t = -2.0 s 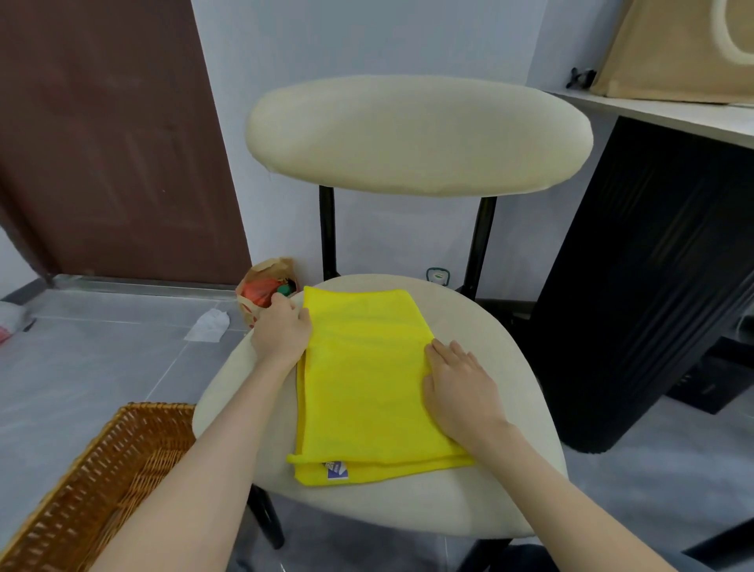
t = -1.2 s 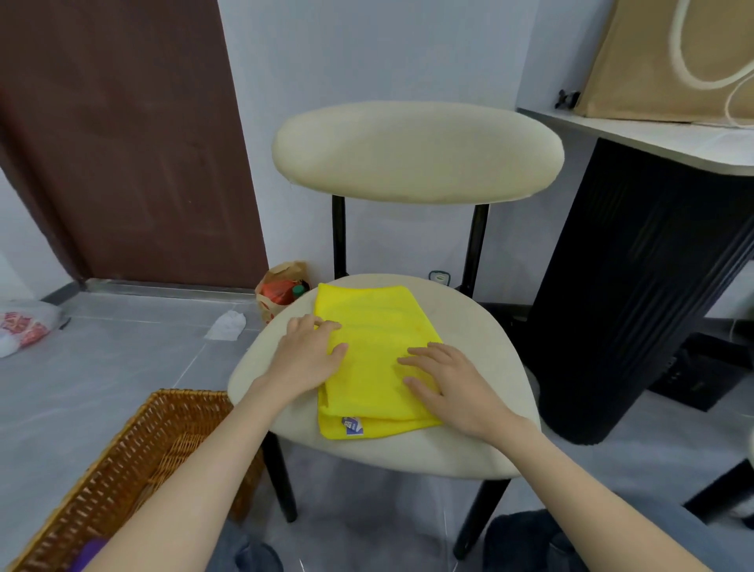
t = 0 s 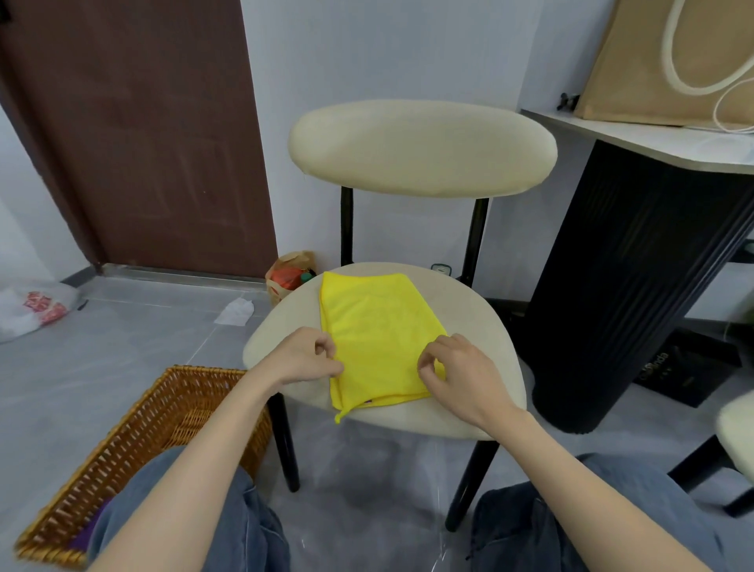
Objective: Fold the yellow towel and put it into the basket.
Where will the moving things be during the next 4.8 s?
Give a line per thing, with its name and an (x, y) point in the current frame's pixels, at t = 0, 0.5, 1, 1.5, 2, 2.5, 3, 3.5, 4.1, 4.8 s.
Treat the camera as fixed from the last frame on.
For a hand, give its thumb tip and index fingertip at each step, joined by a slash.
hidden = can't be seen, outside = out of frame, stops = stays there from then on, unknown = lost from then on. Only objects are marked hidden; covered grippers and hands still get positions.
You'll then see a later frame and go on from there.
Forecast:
yellow towel: (378, 340) (380, 338) (383, 344) (386, 343) (385, 295) (391, 342) (395, 338) (393, 340) stops
left hand: (344, 368)/(332, 361) (371, 342)/(358, 316) (333, 323)/(309, 326) (344, 326)/(320, 343) (323, 259)/(325, 266) (339, 304)/(336, 308) (353, 306)/(343, 318) (347, 311)/(337, 316) (353, 299)/(348, 285) (359, 324)/(350, 304)
right hand: (425, 364)/(421, 370) (405, 346)/(398, 323) (432, 322)/(436, 309) (425, 318)/(439, 325) (449, 258)/(444, 261) (441, 307)/(434, 307) (444, 319)/(454, 327) (443, 325)/(449, 329) (427, 320)/(417, 302) (418, 332)/(421, 311)

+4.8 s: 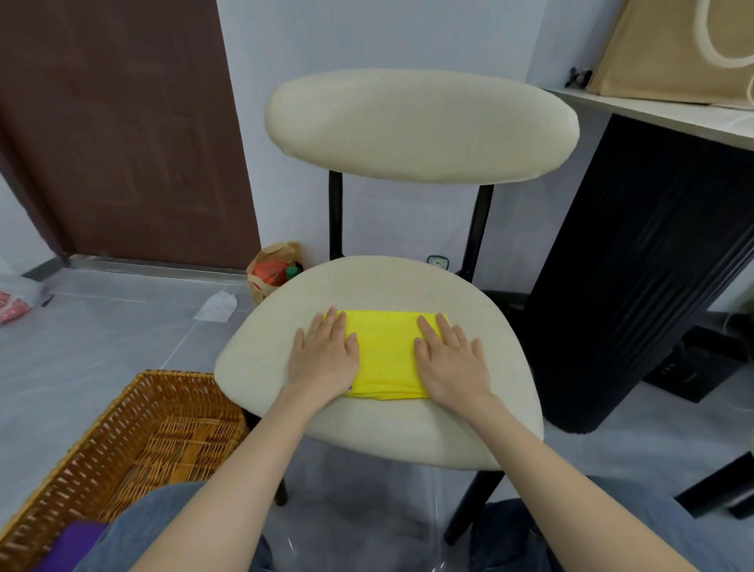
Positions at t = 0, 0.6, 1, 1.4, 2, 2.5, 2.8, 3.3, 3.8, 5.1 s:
yellow towel: (386, 353) (386, 345) (400, 328) (405, 330) (406, 322) (406, 324) (407, 322) (412, 322) (410, 332) (407, 316)
left hand: (351, 331)/(339, 307) (353, 324)/(358, 308) (353, 332)/(346, 335) (347, 359)/(377, 327) (371, 339)/(368, 348) (371, 347)/(371, 343) (369, 351)/(375, 338) (375, 293)/(355, 320) (368, 306)/(351, 318) (344, 289)/(352, 306)
right hand: (419, 340)/(421, 315) (379, 400)/(357, 377) (465, 355)/(431, 344) (441, 387)/(418, 340) (429, 376)/(419, 335) (454, 354)/(441, 343) (454, 334)/(452, 345) (463, 306)/(464, 327) (458, 319)/(465, 307) (451, 299)/(447, 302)

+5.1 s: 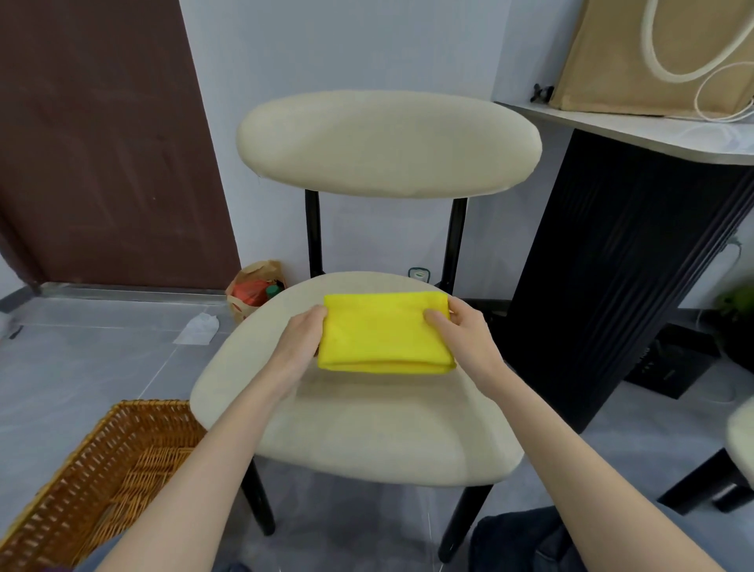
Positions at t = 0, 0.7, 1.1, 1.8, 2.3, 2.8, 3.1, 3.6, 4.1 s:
yellow towel: (385, 333) (380, 362) (380, 362) (378, 361) (375, 350) (324, 334) (226, 327) (29, 405) (14, 533)
left hand: (321, 308)/(329, 326) (363, 328)/(366, 306) (355, 347)/(349, 321) (337, 341)/(321, 355) (335, 325)/(337, 337) (277, 299)/(286, 307) (173, 293)/(187, 303) outside outside
right hand: (428, 313)/(425, 316) (395, 339)/(391, 315) (405, 353)/(406, 334) (415, 342)/(441, 354) (413, 332)/(423, 337) (381, 324)/(394, 324) (295, 312)/(313, 309) (123, 378)/(142, 372) (100, 515)/(102, 504)

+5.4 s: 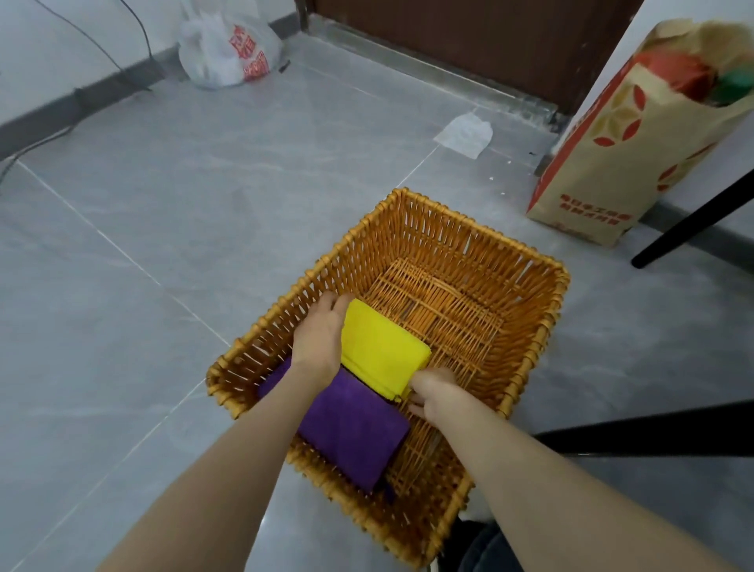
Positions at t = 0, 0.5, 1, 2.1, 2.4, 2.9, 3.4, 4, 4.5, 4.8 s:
yellow towel: (379, 348) (378, 348) (380, 382) stops
left hand: (334, 323)/(347, 293) (350, 352)/(365, 324) (366, 266)/(373, 229) unknown
right hand: (403, 379)/(407, 376) (418, 378)/(409, 370) (476, 326)/(457, 311) unknown

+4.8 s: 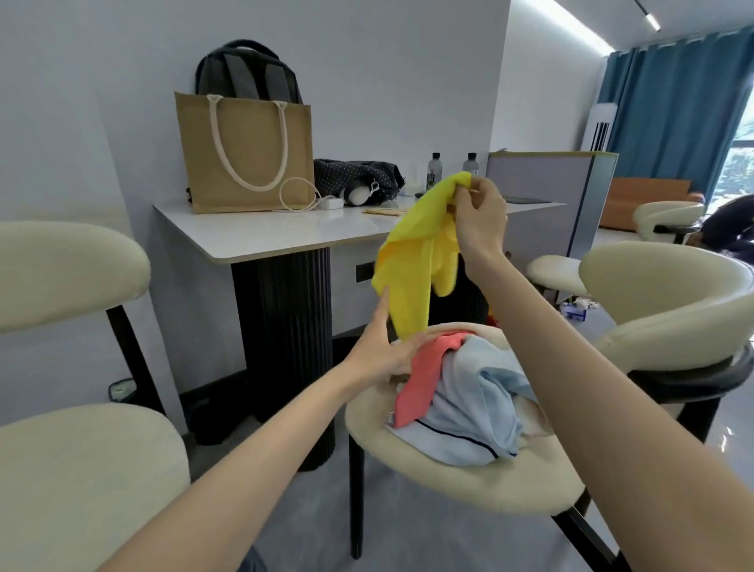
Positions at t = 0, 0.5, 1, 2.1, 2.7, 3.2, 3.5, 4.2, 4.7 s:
yellow towel: (417, 250) (223, 290) outside outside outside outside outside outside outside
left hand: (432, 330)/(388, 283) (232, 318)/(155, 252) outside outside outside outside outside outside unknown
right hand: (463, 186)/(457, 181) (267, 181)/(261, 186) (42, 318)/(60, 344) outside (63, 492)/(86, 467) outside/(132, 496) (79, 560)/(115, 499) outside outside

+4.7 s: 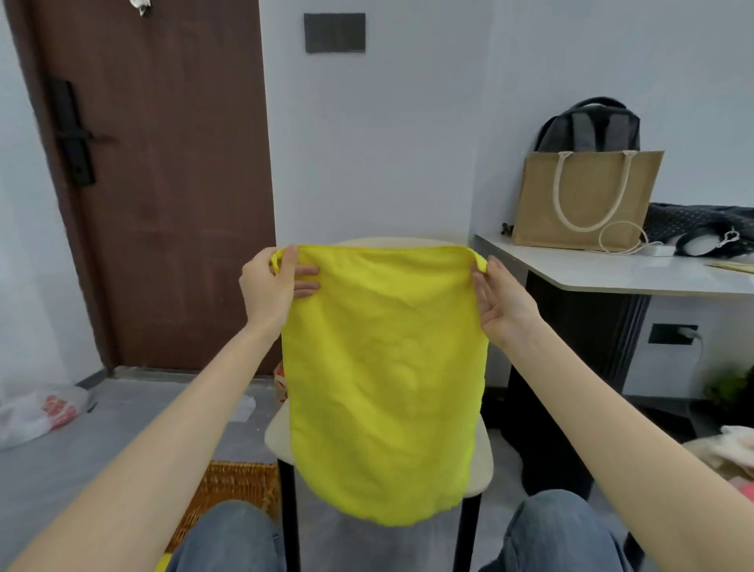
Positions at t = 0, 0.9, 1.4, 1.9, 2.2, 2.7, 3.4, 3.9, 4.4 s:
yellow towel: (384, 377) (382, 407) (381, 407) (379, 423) stops
left hand: (293, 244)/(300, 256) (334, 304)/(336, 311) (326, 332)/(330, 343) (319, 403)/(305, 394) (315, 423)/(309, 411) (316, 443)/(312, 419) (307, 446)/(311, 435) (368, 424)/(372, 404) (342, 409)/(332, 392)
right hand: (485, 263)/(484, 262) (453, 329)/(454, 323) (450, 353)/(452, 352) (453, 399)/(451, 401) (454, 417)/(452, 418) (450, 442)/(445, 439) (454, 439)/(444, 439) (397, 432)/(391, 416) (415, 419)/(419, 401)

